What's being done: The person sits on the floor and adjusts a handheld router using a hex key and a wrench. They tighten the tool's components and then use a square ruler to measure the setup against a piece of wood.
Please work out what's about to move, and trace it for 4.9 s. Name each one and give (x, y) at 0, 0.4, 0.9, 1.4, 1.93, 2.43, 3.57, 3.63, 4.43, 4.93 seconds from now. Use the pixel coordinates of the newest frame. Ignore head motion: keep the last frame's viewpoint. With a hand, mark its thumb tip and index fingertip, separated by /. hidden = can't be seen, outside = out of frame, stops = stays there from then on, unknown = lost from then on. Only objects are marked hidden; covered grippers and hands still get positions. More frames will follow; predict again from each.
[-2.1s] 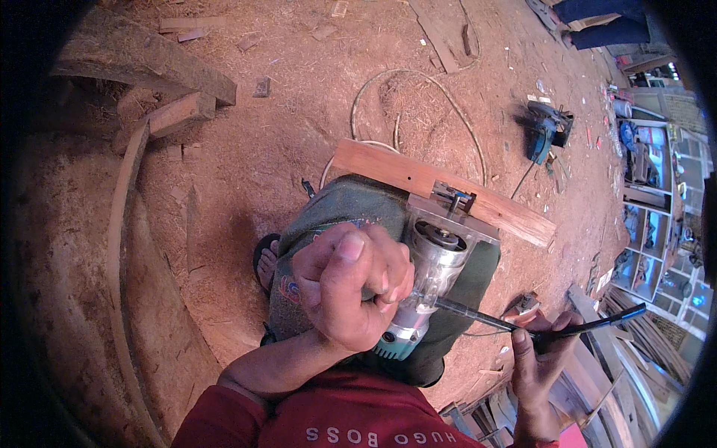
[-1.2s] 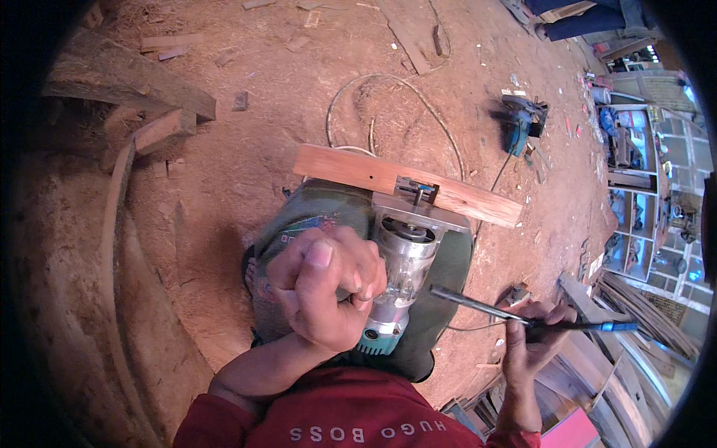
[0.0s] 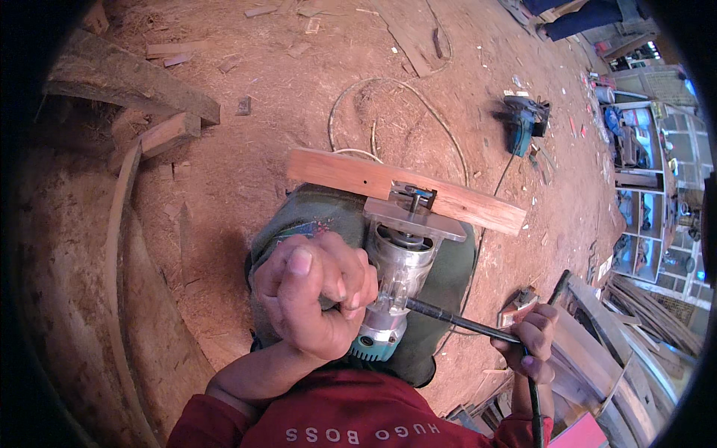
black Y-shaped socket wrench: (527, 343) (530, 321) (532, 318) (526, 326) (523, 322) (521, 316) (518, 306) (517, 305) (517, 302) (514, 310)
stubby black and yellow screwdriver: (334, 301) (333, 297) (332, 297) (334, 300) (335, 297) (337, 297) (314, 277) (313, 276) (319, 275) (321, 279)
left hand: (284, 248)/(324, 287) (285, 241)/(324, 281) (298, 244)/(329, 286) (301, 246)/(329, 290) (297, 250)/(328, 287) (299, 251)/(333, 287) (262, 239)/(312, 272) (267, 238)/(318, 271) (276, 234)/(319, 267) (276, 236)/(319, 272)
right hand: (487, 340)/(523, 358) (488, 329)/(529, 337) (491, 325)/(537, 323) (512, 319)/(534, 326) (521, 309)/(534, 310) (518, 301)/(532, 301) (512, 291)/(524, 290) (512, 290)/(523, 289) (496, 300)/(527, 292) (484, 310)/(523, 304)

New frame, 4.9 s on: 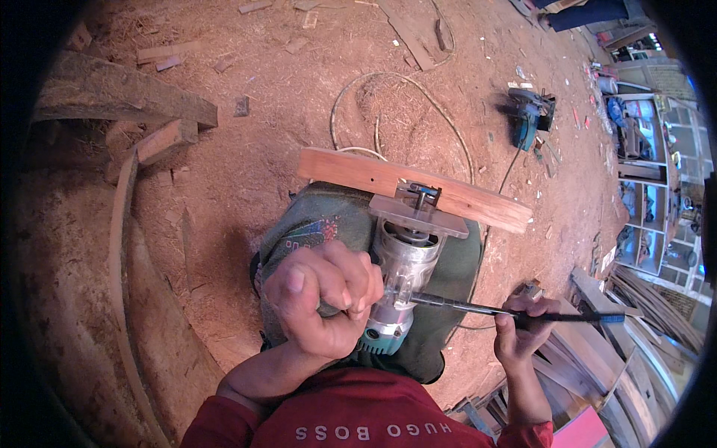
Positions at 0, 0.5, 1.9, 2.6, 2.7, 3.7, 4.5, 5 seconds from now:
black Y-shaped socket wrench: (522, 317) (529, 336) (523, 334) (531, 339) (532, 340) (524, 339) stops
stubby black and yellow screwdriver: (334, 307) (338, 302) (336, 308) (339, 310) (339, 310) (347, 295) (356, 297) (361, 294)
left hand: (286, 266)/(332, 298) (288, 264)/(335, 294) (288, 259)/(333, 295) (293, 262)/(335, 299) (293, 261)/(335, 298) (348, 313)/(341, 287) (352, 309)/(355, 289) (348, 307)/(353, 289)
right hand: (493, 318)/(531, 311) (485, 338)/(525, 347) (507, 320)/(494, 326) (495, 334)/(497, 320) (495, 336)/(498, 320) (496, 345)/(505, 327) (495, 340)/(498, 323) (494, 338)/(496, 321)

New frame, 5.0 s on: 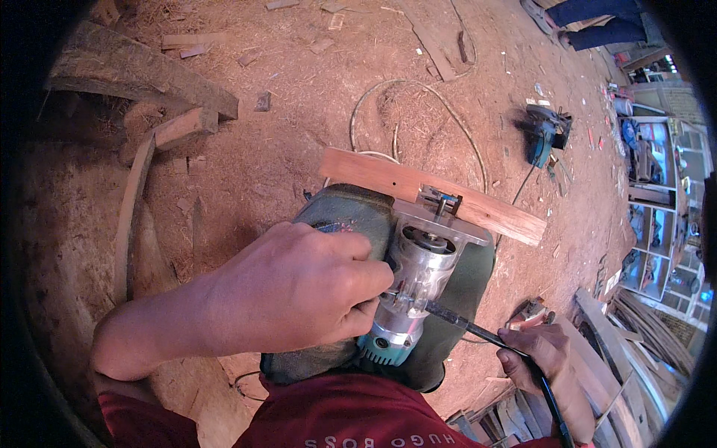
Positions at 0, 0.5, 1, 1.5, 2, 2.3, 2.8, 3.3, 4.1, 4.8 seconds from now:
stubby black and yellow screwdriver: (375, 295) (367, 295) (350, 294) (367, 296) (366, 293) (365, 294) (368, 294) (370, 294) (327, 279) (378, 280)
left hand: (361, 307)/(368, 288) (358, 308)/(365, 296) (360, 303)/(367, 291) (354, 304)/(363, 296) (355, 304)/(364, 298) (354, 304)/(363, 298) (356, 303)/(365, 294) (359, 300)/(368, 292) (359, 298)/(362, 285) (480, 366)/(520, 337)
right hand: (500, 350)/(504, 333) (495, 359)/(498, 342) (493, 361)/(497, 340) (494, 365)/(500, 348) (497, 358)/(499, 346) (499, 355)/(500, 346) (502, 349)/(498, 345) (504, 346)/(499, 342) (500, 340)/(494, 342) (513, 340)/(511, 315)

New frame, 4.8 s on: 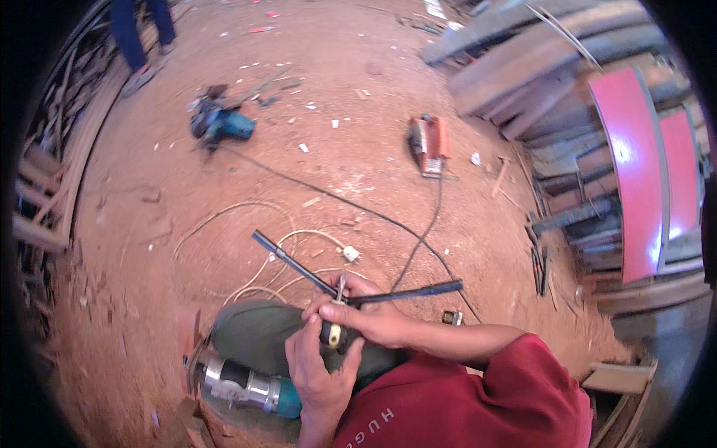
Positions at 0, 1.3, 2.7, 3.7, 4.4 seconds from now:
silver and teal trim router with wooden fence: (235, 383) hidden (155, 297) (148, 394) (159, 388)
black Y-shaped socket wrench: (347, 300) (506, 233) stops
stubby black and yellow screwdriver: (335, 323) (502, 240) stops
pincers with black and orange handles: (537, 270) (534, 272) (480, 188) (162, 354) (138, 352)
left hand: (345, 349)/(304, 325) (195, 283)/(182, 291) (160, 327)/(171, 293) (160, 429)/(146, 361) (162, 419)/(148, 349)
right hand: (325, 312)/(319, 284) (526, 263)/(534, 264) (475, 174)/(469, 170) (239, 343)/(205, 336) (219, 349)/(192, 345)

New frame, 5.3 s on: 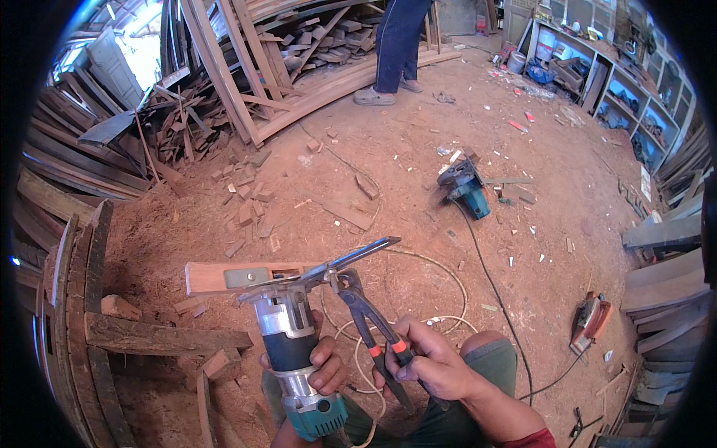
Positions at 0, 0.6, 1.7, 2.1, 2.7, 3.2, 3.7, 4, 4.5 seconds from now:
silver and teal trim router with wooden fence: (289, 342) (289, 344) (307, 351) (325, 360) (341, 355) (312, 368) (334, 367) (341, 371) (344, 380)
pincers with black and orange handles: (375, 327) (373, 329) (406, 318) (411, 313) (406, 305) (444, 227) (440, 272) (445, 290) (459, 303)
left hand: (256, 357)/(316, 312) (257, 357)/(317, 315) (276, 371)/(341, 341) (308, 385)/(348, 340) (338, 380)/(350, 345) (300, 400)/(322, 339) (319, 393)/(323, 325) (341, 391)/(338, 328) (346, 393)/(344, 333)
right hand: (403, 369)/(385, 350) (400, 373)/(380, 354) (409, 363)/(401, 342) (408, 346)/(426, 312) (423, 318)/(424, 289) (419, 257)/(415, 256) (424, 310)/(427, 294) (438, 317)/(449, 305) (447, 330)/(461, 319)

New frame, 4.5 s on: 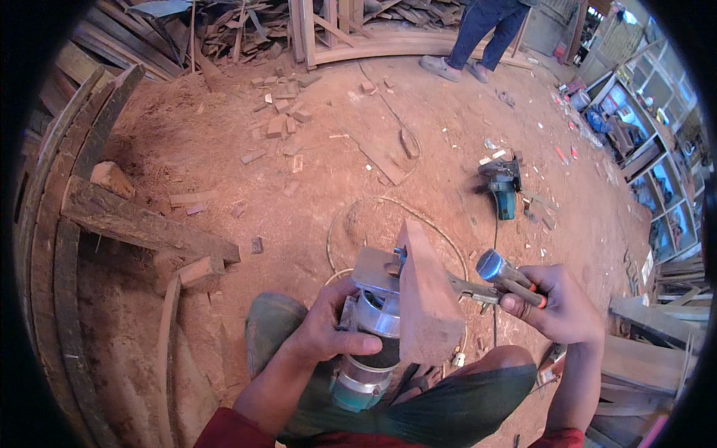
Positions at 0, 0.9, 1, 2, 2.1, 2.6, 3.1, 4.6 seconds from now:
silver and teal trim router with wooden fence: (373, 330) (372, 333) (371, 333) (385, 333) (370, 326) (387, 323) (388, 340) (356, 303)
pincers with black and orange handles: (515, 283) (523, 274) (525, 274) (557, 263) (580, 265) (478, 279) (468, 300) (469, 270)
left hand: (378, 346)/(386, 276) (379, 353)/(388, 283) (380, 353)/(389, 284) (346, 332)/(378, 287) (348, 329)/(373, 276) (375, 331)/(384, 279) (372, 338)/(381, 287) (339, 322)/(310, 270)
right hand: (500, 306)/(507, 299) (513, 317)/(510, 306) (514, 317)/(511, 306) (537, 288)/(533, 291) (552, 273)/(543, 287) (462, 281)/(491, 255) (466, 271)/(489, 258) (461, 308)/(474, 286)

